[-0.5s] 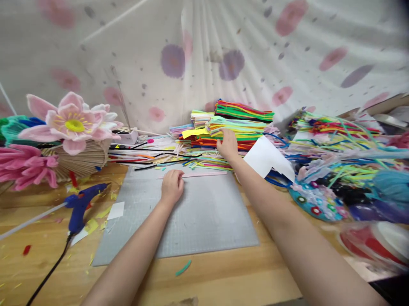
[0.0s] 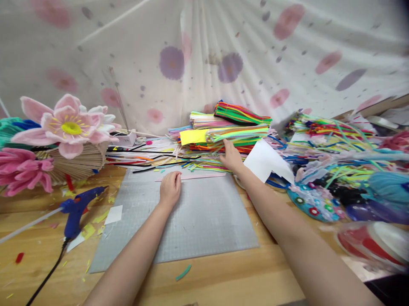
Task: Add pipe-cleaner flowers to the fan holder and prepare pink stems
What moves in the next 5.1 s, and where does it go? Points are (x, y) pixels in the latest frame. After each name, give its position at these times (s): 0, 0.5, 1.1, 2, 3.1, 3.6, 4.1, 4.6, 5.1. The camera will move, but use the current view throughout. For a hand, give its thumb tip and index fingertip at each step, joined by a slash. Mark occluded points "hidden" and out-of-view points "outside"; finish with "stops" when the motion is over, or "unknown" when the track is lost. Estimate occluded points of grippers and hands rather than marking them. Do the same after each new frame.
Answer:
yellow felt strip: (194, 137) (194, 137) (198, 135) (165, 121) (267, 122) (273, 140) stops
pastel pipe cleaner bundle: (238, 134) (254, 166) (263, 187) stops
bright multicolor pipe cleaner bundle: (243, 114) (245, 133) (246, 134) (249, 147) (246, 151) stops
bright multicolor pipe cleaner bundle: hidden hidden hidden (208, 144) (208, 144) (208, 144) (211, 136) (199, 143) (170, 182)
left hand: (179, 176)/(181, 176) (180, 176)/(179, 180) (200, 150)/(202, 140) (142, 141)/(144, 136) (195, 177)/(202, 173) (183, 177)/(185, 169) (181, 178)/(184, 173) (184, 176)/(188, 172) (159, 178)/(172, 181)
right hand: (221, 155)/(221, 141) (235, 149)/(230, 139) (235, 143)/(235, 126) (232, 152)/(229, 140) (269, 129)/(269, 126) (221, 140)/(218, 135) (213, 140)/(208, 128) (185, 144)/(178, 142) (169, 197)/(161, 199)

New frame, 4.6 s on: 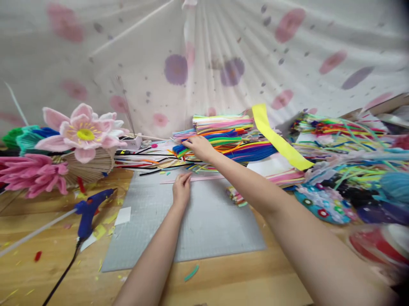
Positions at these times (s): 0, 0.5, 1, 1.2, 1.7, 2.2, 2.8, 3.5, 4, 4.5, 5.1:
bright multicolor pipe cleaner bundle: (203, 144) (176, 184) (170, 189) (174, 189) (177, 186) (178, 188) (186, 187) (185, 187) (167, 192) (163, 190) (162, 190)
bent orange pipe cleaner: hidden (176, 227) (183, 211) (186, 213) (193, 215) (192, 222) (194, 230) (197, 240) (198, 239) (196, 204) (200, 195)
left hand: (189, 178)/(193, 174) (165, 180)/(178, 183) (170, 193)/(176, 194) (178, 203)/(178, 196) (180, 203)/(177, 189) (177, 206)/(178, 191) (184, 201)/(178, 195) (180, 202)/(179, 193) (178, 194)/(178, 188) (171, 194)/(173, 189) (170, 201)/(175, 188)
right hand: (189, 147)/(183, 145) (176, 198)/(168, 200) (191, 196)/(191, 196) (185, 202)/(188, 197) (178, 195)/(179, 187) (184, 197)/(182, 187) (186, 202)/(186, 181) (189, 204)/(185, 184) (179, 215)/(176, 192) (190, 198)/(191, 187) (195, 185)/(196, 179)

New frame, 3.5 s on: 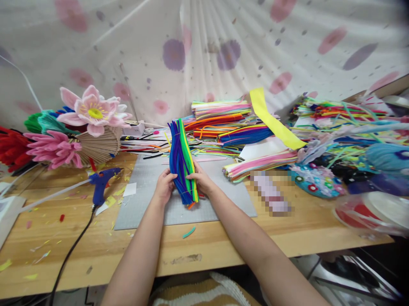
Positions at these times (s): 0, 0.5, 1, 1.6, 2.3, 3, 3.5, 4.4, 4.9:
bright multicolor pipe cleaner bundle: (183, 163) (167, 167) (163, 166) (163, 166) (165, 164) (168, 164) (167, 165) (167, 164) (163, 163)
bent orange pipe cleaner: (192, 204) (193, 201) (193, 178) (197, 170) (193, 160) stops
left hand: (179, 175)/(177, 169) (176, 168)/(177, 165) (171, 169)/(172, 166) (169, 174)/(175, 165) (172, 175)/(167, 164) (174, 172)/(164, 157) (172, 173)/(158, 158) (173, 170)/(152, 160) (169, 169)/(153, 157)
right hand: (187, 177)/(183, 161) (177, 185)/(175, 167) (188, 174)/(189, 166) (192, 164)/(194, 158) (175, 176)/(176, 174) (176, 180)/(179, 177) (177, 179)/(175, 177) (175, 175)/(177, 171) (173, 174)/(173, 171)

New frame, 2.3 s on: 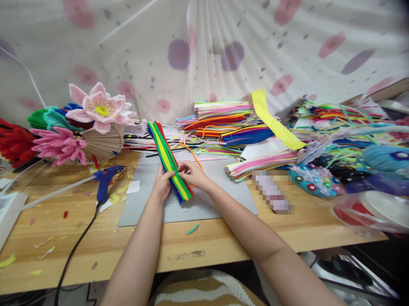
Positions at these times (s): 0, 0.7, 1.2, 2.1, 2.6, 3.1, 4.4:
pastel pipe cleaner bundle: (261, 164) (261, 164) (261, 164) (261, 164) (261, 164) (261, 164) (248, 139)
bright multicolor pipe cleaner bundle: (169, 162) (172, 162) (171, 163) (171, 162) (167, 160) (165, 159) (155, 142)
left hand: (176, 173)/(171, 162) (178, 170)/(167, 155) (176, 171)/(162, 156) (177, 168)/(156, 158) (173, 167)/(157, 155) (169, 166)/(157, 153) (160, 153)/(149, 139)
right hand: (179, 174)/(180, 172) (180, 178)/(182, 175) (181, 177)/(179, 175) (179, 173)/(181, 169) (177, 172)/(177, 169) (190, 163)/(189, 161) (235, 142)/(229, 135)

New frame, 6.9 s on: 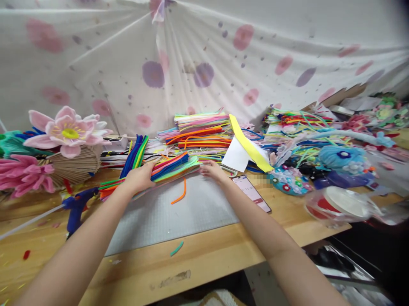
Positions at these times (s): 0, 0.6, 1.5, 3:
pastel pipe cleaner bundle: (167, 174) (175, 176) (174, 173) (179, 173)
bright multicolor pipe cleaner bundle: (152, 174) (159, 170) (159, 169) (160, 173)
pastel pipe cleaner bundle: (202, 120) (202, 120) (200, 123) (192, 145)
left hand: (156, 184)/(156, 165) (174, 171)/(167, 166) (170, 163)/(168, 163) (173, 184)/(169, 162)
right hand: (200, 167)/(202, 164) (208, 143)/(209, 143) (199, 130)/(196, 116) (192, 153)/(188, 146)

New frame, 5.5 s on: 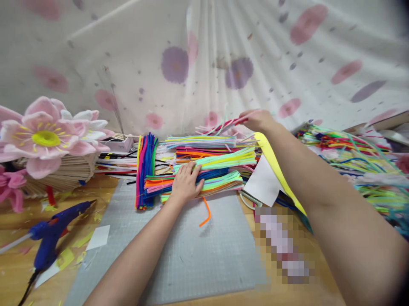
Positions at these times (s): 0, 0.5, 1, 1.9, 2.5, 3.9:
pale pink pipe cleaner: (233, 122) (240, 116) (243, 146) (229, 132) (239, 167) (217, 147)
right hand: (239, 124)/(239, 124) (249, 99)/(244, 98) (225, 142)/(223, 138) (238, 133)/(239, 130) (251, 183)/(252, 181) (231, 159)/(229, 154)

